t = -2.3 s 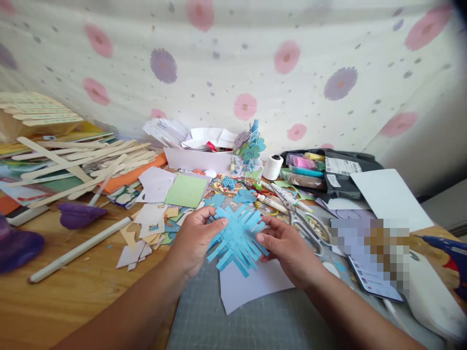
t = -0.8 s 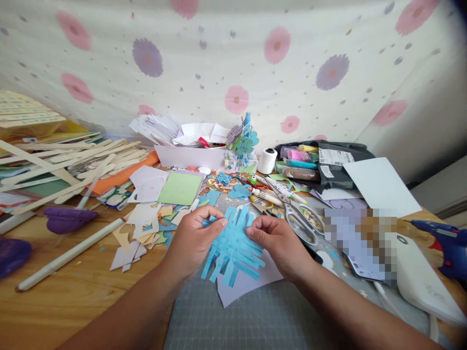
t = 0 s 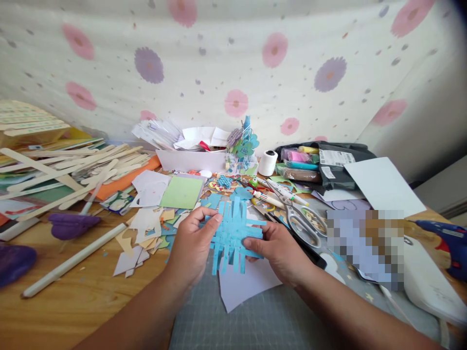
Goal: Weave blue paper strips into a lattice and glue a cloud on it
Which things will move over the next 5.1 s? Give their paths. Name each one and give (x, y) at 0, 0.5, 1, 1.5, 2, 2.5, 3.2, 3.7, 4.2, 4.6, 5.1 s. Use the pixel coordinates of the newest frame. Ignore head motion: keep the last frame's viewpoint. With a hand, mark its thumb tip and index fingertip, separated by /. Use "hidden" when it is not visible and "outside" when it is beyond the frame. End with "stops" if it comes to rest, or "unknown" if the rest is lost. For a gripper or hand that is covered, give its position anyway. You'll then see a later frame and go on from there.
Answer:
woven blue paper lattice: (233, 232) (234, 233) (235, 239) (236, 239) (230, 219) (240, 217) (241, 218) (241, 245) (250, 257) (255, 256) (263, 258)
left hand: (223, 214)/(218, 219) (224, 215)/(219, 222) (225, 218)/(221, 223) (227, 217)/(224, 219) (219, 209)/(215, 213) (233, 231)/(226, 214) (232, 226)/(230, 215) (237, 229)/(233, 231) (247, 236)/(241, 240) (247, 234)/(241, 245) (233, 230)/(231, 227)
right hand: (241, 243)/(242, 241) (246, 234)/(247, 228) (249, 228)/(254, 232) (251, 226)/(254, 232) (246, 247)/(252, 204) (256, 231)/(260, 213) (258, 230)/(263, 220) (256, 229)/(251, 210) (255, 221)/(260, 225) (257, 221)/(261, 224) (269, 227)/(270, 230)

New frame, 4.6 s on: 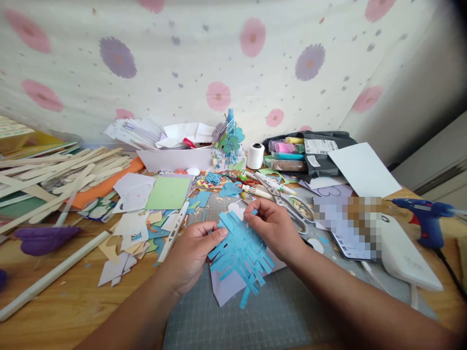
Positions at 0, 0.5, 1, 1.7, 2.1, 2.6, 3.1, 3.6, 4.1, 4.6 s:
woven blue paper lattice: (242, 251) (252, 251) (251, 261) (249, 256) stops
left hand: (233, 229)/(229, 241) (220, 227)/(218, 224) (240, 304)/(240, 264) (236, 280)/(240, 278) (232, 280)/(241, 276) (230, 283)/(240, 277) (234, 279)/(239, 273) (233, 277)/(239, 272) (236, 279)/(240, 271) (234, 278)/(243, 272)
right hand: (243, 216)/(247, 218) (256, 220)/(257, 223) (271, 266)/(255, 246) (270, 263)/(258, 249) (271, 259)/(262, 255) (269, 260)/(262, 254) (270, 259)/(262, 254) (269, 257)/(258, 248) (270, 261)/(259, 254) (266, 266)/(256, 261)

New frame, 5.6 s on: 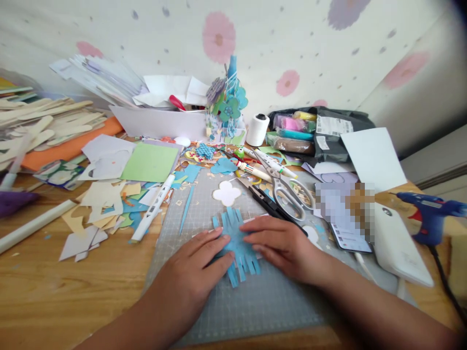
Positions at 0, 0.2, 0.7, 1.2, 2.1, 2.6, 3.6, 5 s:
single blue paper strip: (187, 208) (187, 208) (187, 208) (187, 208) (188, 200) (227, 266) (228, 283) (240, 282)
left hand: (217, 261)/(232, 256) (217, 263)/(233, 257) (214, 263)/(237, 257) (193, 258)/(215, 248) (178, 209)/(178, 216) (221, 264)/(221, 274) (214, 272)/(220, 279) (220, 271)/(234, 271)
right hand: (255, 246)/(245, 247) (265, 248)/(256, 250) (255, 252)/(254, 257) (255, 256)/(245, 252) (283, 229)/(269, 226) (263, 265)/(247, 262) (255, 308)/(241, 295) (260, 305)/(243, 302)

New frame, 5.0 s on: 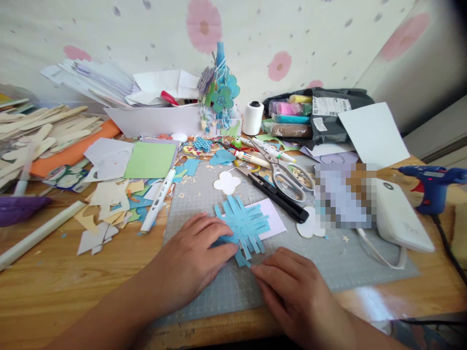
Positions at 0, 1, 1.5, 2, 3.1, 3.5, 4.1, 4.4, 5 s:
single blue paper strip: (244, 260) (244, 268) (247, 269) (244, 266) (244, 254) (248, 256) (251, 252) (249, 251) (251, 243)
left hand: (225, 253)/(239, 252) (230, 254)/(236, 252) (230, 253)/(233, 254) (228, 254)/(235, 254) (231, 247)/(229, 254) (229, 249)/(228, 256) (234, 254)/(244, 247) stops
right hand: (264, 279)/(248, 278) (262, 281)/(247, 284) (267, 276)/(254, 284) (256, 277)/(248, 286) (265, 258)/(250, 263) (266, 265)/(259, 270) (263, 258)/(263, 273) (261, 257)/(261, 274) (264, 239)/(260, 247)

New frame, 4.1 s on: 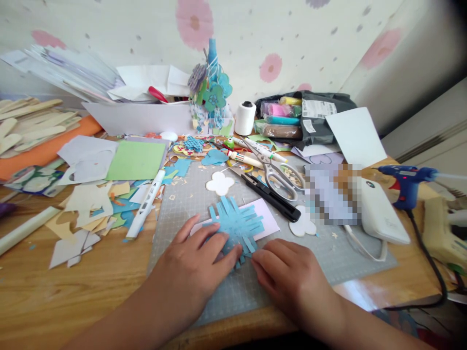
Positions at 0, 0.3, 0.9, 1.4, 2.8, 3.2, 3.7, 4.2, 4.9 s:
single blue paper strip: (246, 254) (245, 254) (247, 245) (250, 250) (253, 250) (254, 249) (253, 240) (250, 239) hidden
left hand: (229, 258)/(239, 249) (229, 259)/(239, 249) (225, 258)/(239, 247) (227, 259)/(240, 248) (225, 255)/(242, 248) (227, 255)/(243, 247) (222, 249)/(237, 248) (218, 251)/(223, 257) (218, 249)/(225, 257)
right hand: (258, 259)/(258, 274) (256, 259)/(256, 275) (258, 240)/(255, 248) (264, 254)/(259, 263) (266, 249)/(264, 255) (266, 248)/(266, 255) (267, 238)/(260, 241) (262, 234)/(257, 241) (262, 234)/(251, 223)

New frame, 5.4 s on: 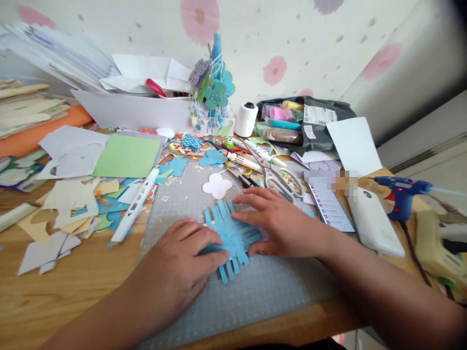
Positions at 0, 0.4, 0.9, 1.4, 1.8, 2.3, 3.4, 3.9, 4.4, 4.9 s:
woven blue paper lattice: (230, 236) (231, 234) (231, 236) (230, 236) (230, 236) (230, 236) (226, 238) (220, 244) (222, 241) (233, 231)
left hand: (213, 257)/(232, 262) (218, 254)/(232, 260) (214, 258)/(230, 257) (214, 259)/(219, 265) (214, 256)/(217, 266) (210, 250)/(222, 264) (197, 273)/(218, 254) (197, 268)/(203, 238) (191, 260)/(200, 240) (192, 248)/(186, 207)
right hand: (249, 254)/(231, 218) (246, 255)/(232, 219) (253, 251)/(238, 219) (252, 246)/(245, 232) (250, 246)/(245, 232) (250, 244)/(246, 233) (255, 262)/(237, 241) (250, 269)/(234, 248) (248, 230)/(238, 202) (247, 215)/(241, 180)

